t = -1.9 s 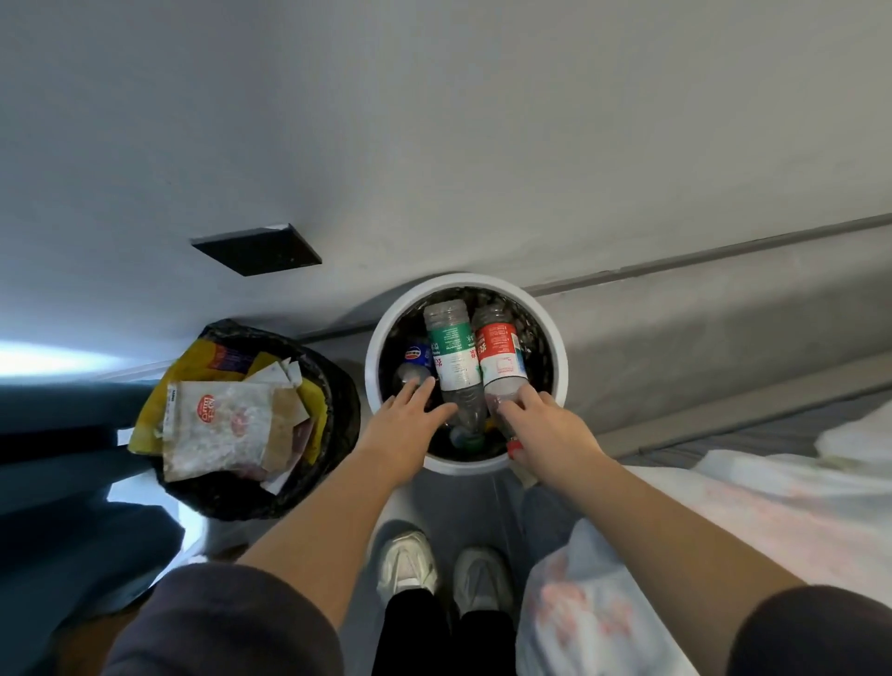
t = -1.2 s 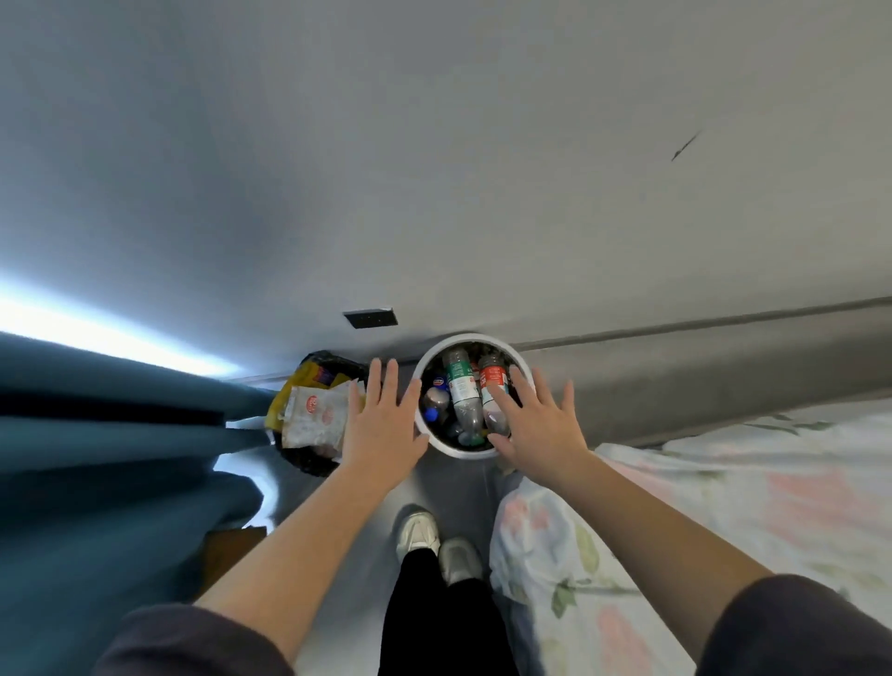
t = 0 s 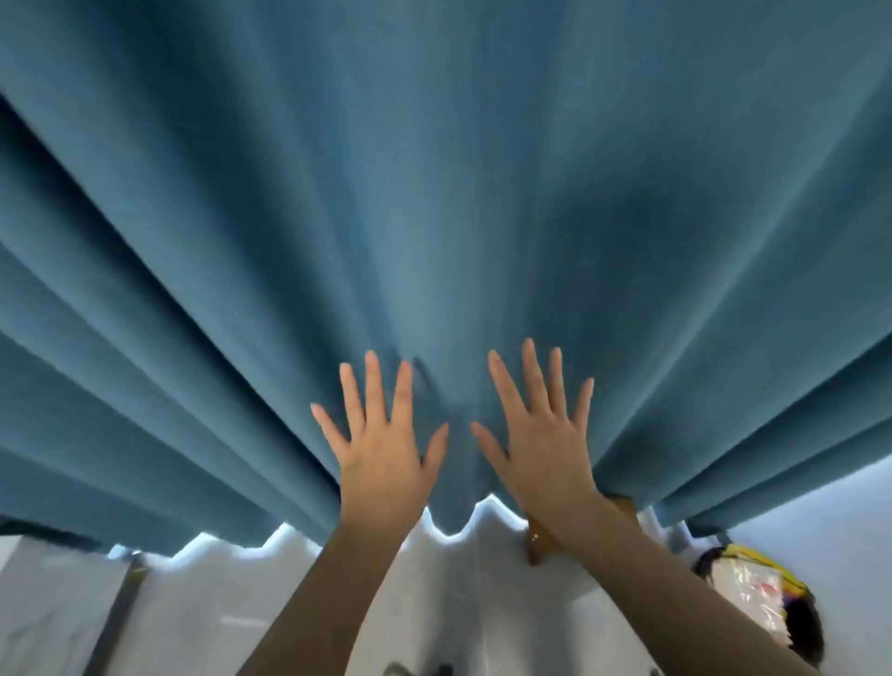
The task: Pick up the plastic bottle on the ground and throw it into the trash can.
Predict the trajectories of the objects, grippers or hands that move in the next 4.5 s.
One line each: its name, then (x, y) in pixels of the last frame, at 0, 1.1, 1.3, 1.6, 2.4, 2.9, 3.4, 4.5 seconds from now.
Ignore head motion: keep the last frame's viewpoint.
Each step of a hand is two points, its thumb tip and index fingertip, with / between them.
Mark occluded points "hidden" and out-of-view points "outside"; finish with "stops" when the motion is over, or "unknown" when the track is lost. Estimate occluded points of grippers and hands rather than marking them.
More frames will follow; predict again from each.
left hand: (441, 426)/(402, 373) outside outside outside outside outside outside outside
right hand: (477, 422)/(496, 363) outside outside outside outside outside outside outside

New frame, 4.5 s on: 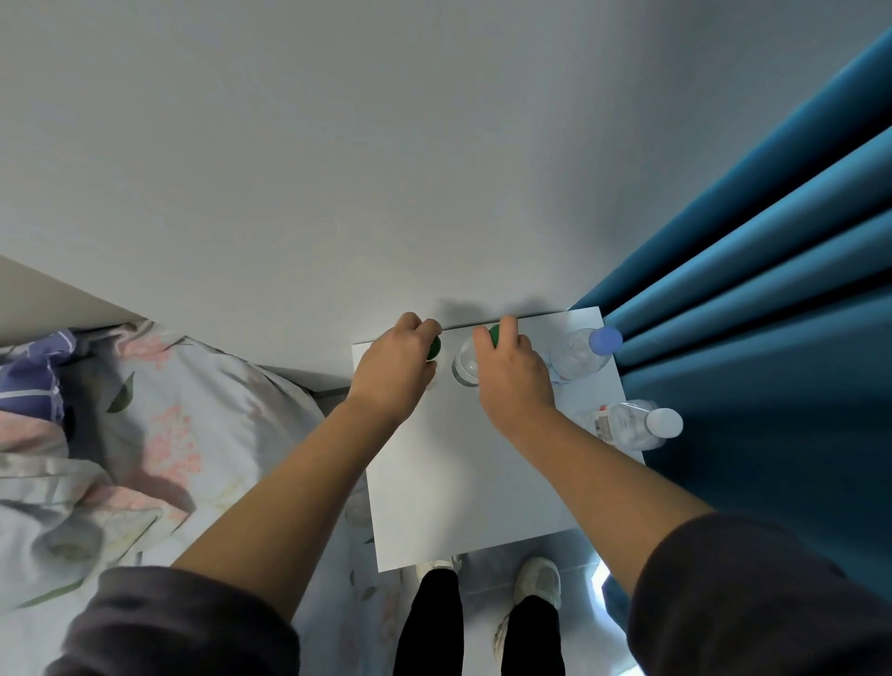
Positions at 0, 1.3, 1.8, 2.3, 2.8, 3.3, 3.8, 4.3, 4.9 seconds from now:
clear bottle with green cap and green-white label: (426, 355) (618, 522) outside outside hidden hidden hidden hidden hidden
clear bottle with green cap and green-white label: (470, 360) (793, 505) outside hidden hidden hidden hidden hidden hidden
left hand: (427, 357)/(431, 331) (742, 532)/(860, 341) unknown
right hand: (504, 376)/(488, 338) outside unknown

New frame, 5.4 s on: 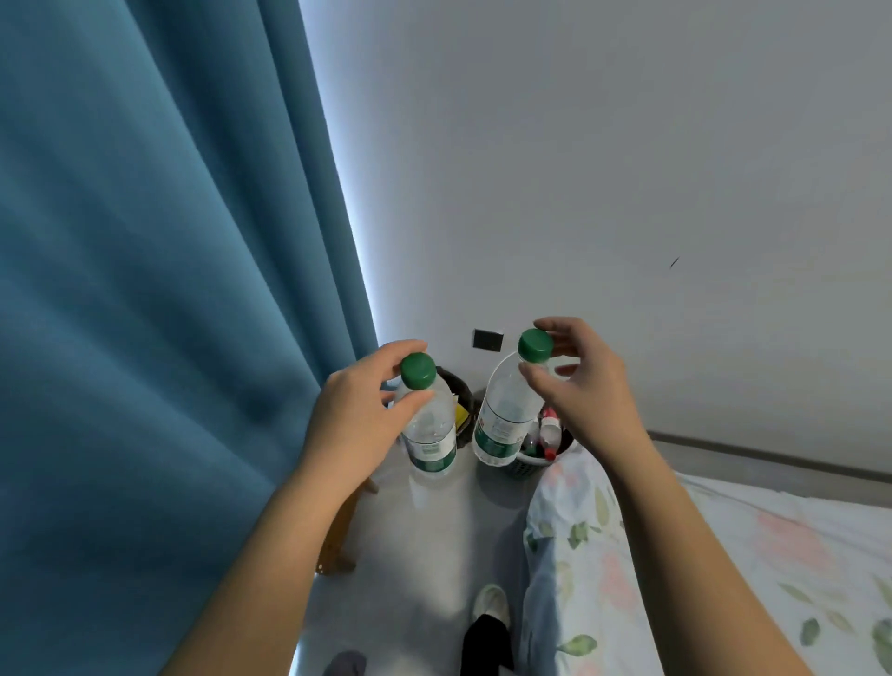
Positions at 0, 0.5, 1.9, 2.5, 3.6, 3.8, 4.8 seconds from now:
clear bottle with green cap and green-white label: (428, 422) (513, 360) (516, 410) (516, 407) (535, 390) (535, 390) hidden
clear bottle with green cap and green-white label: (509, 406) (568, 356) (538, 411) (539, 409) (552, 400) (552, 400) hidden
left hand: (429, 394)/(425, 345) (504, 351)/(509, 318) (513, 434)/(516, 422) (520, 424)/(522, 409) (512, 311)/(476, 275) (450, 303)/(402, 266) unknown
right hand: (523, 365)/(533, 325) (579, 333)/(580, 304) (536, 437)/(533, 426) (528, 424)/(532, 409) (556, 314)/(570, 273) (479, 305)/(486, 251) unknown

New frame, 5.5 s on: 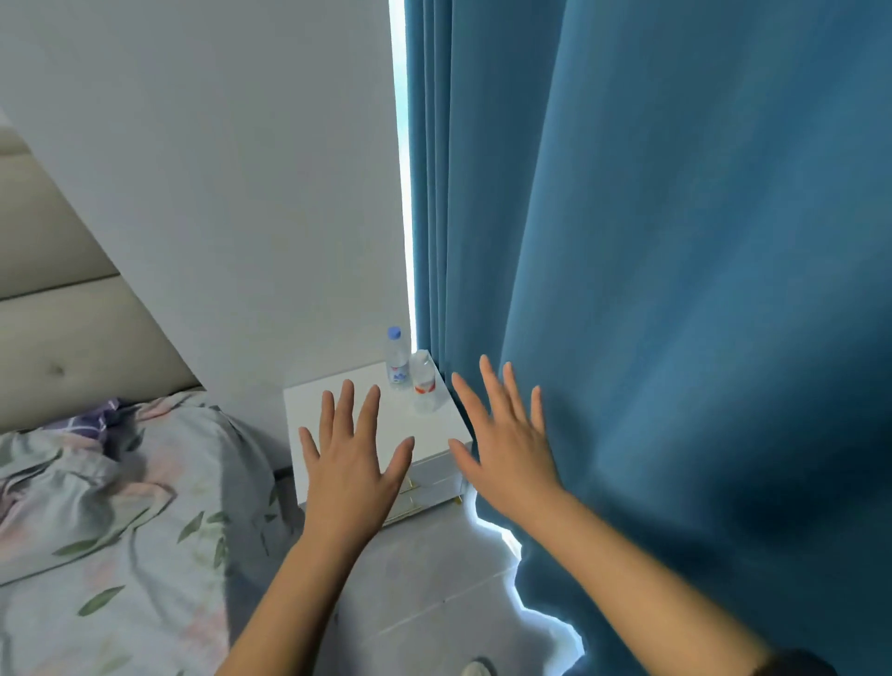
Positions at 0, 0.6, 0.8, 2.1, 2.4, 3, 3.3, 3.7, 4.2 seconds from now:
clear bottle with blue cap and blue label: (397, 358) (397, 358) (397, 358) (401, 351) (423, 343) (505, 514) outside outside hidden
clear bottle with white cap and red-white label: (424, 381) (424, 381) (424, 381) (428, 370) (451, 370) (531, 566) outside outside hidden
left hand: (407, 437)/(372, 385) (373, 342)/(354, 318) (377, 329)/(366, 306) (391, 346)/(411, 337) (411, 340)/(433, 331) (486, 505)/(525, 518) outside outside unknown
right hand: (452, 432)/(459, 365) (419, 348)/(426, 316) (413, 346)/(422, 319) (432, 366)/(425, 358) (454, 365)/(451, 349) (536, 605)/(535, 547) outside outside unknown

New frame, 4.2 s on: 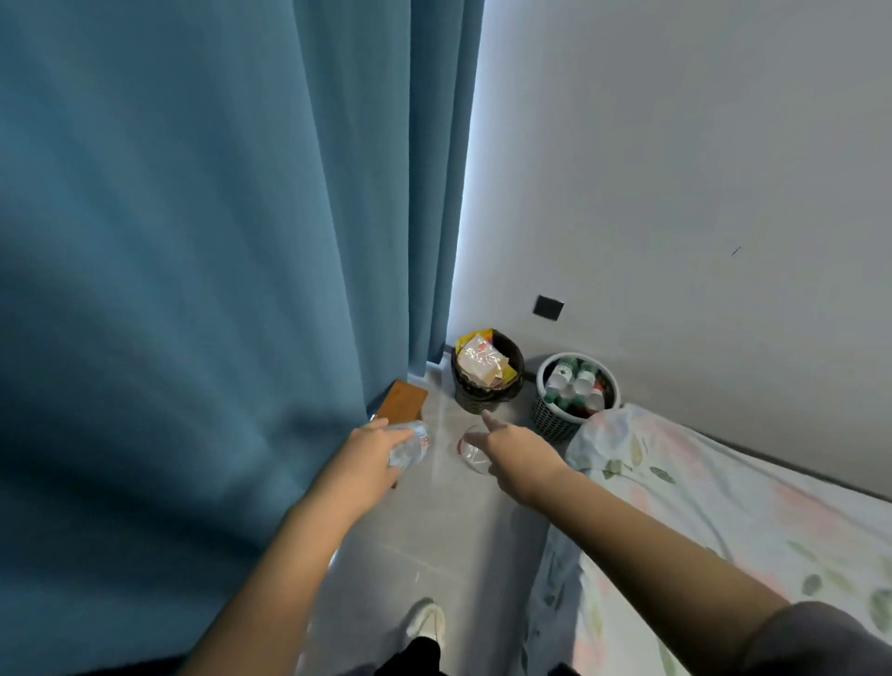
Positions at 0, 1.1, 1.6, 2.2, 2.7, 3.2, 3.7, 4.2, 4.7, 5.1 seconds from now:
clear bottle with blue cap and blue label: (408, 443) (588, 328) (581, 356) (578, 366) (577, 366) (565, 360) stops
clear bottle with white cap and red-white label: (475, 449) (639, 342) (622, 367) (606, 380) (602, 386) (590, 383) (596, 372) stops
left hand: (398, 456)/(421, 433) (592, 327)/(598, 315) (582, 363)/(589, 347) (585, 382)/(586, 364) (584, 374)/(585, 358) (573, 370)/(575, 353) (574, 358)/(574, 341) (588, 322)/(580, 300) (583, 294)/(574, 263) (549, 310)/(540, 277)
right hand: (503, 457)/(466, 433) (655, 343)/(654, 333) (624, 373)/(639, 370) (597, 392)/(618, 385) (603, 378)/(614, 383) (592, 376)/(605, 383) (600, 364)/(614, 363) (618, 334)/(629, 320) (611, 312)/(622, 290) (574, 339)/(588, 310)

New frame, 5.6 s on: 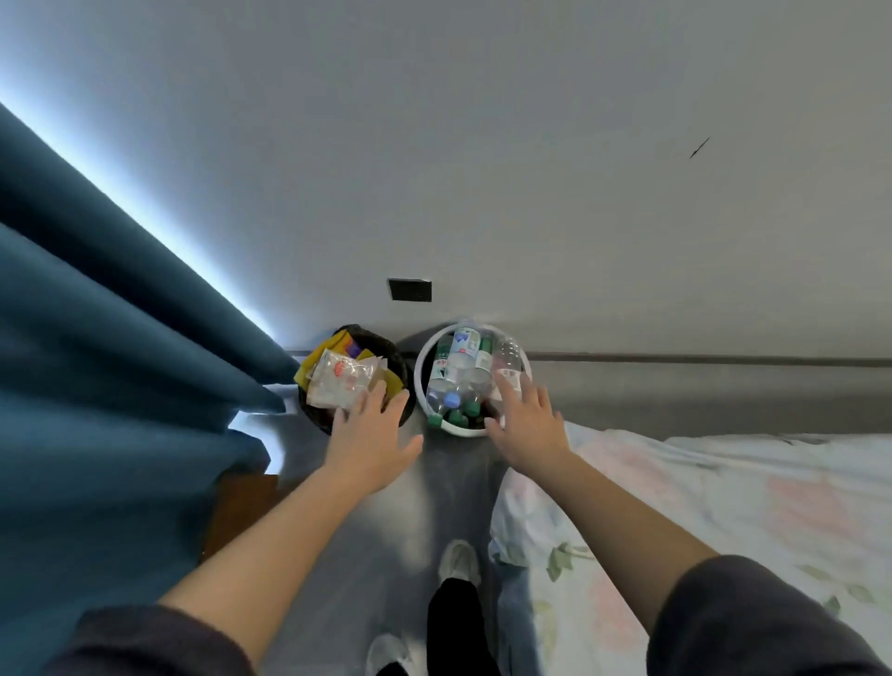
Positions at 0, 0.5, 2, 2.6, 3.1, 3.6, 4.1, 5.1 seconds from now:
clear bottle with green cap and green-white label: (439, 374) (439, 374) (439, 374) (439, 374) (439, 374) (439, 374) (439, 374) (428, 396)
clear bottle with blue cap and blue label: (460, 361) (460, 361) (449, 359) (485, 371) (490, 379) (490, 380) (491, 375) (453, 372)
left hand: (421, 430)/(403, 382) (457, 356)/(435, 350) (464, 357)/(455, 322) (497, 363)/(482, 336) (472, 373)/(467, 349) (469, 377)/(469, 352) (467, 379)/(456, 351) (437, 376)/(434, 363)
right hand: (487, 417)/(498, 372) (498, 362)/(514, 348) (485, 359)/(501, 354) (487, 343)/(503, 339) (486, 348)/(506, 331) (490, 348)/(510, 335) (490, 346)/(516, 337) (447, 363)/(461, 338)

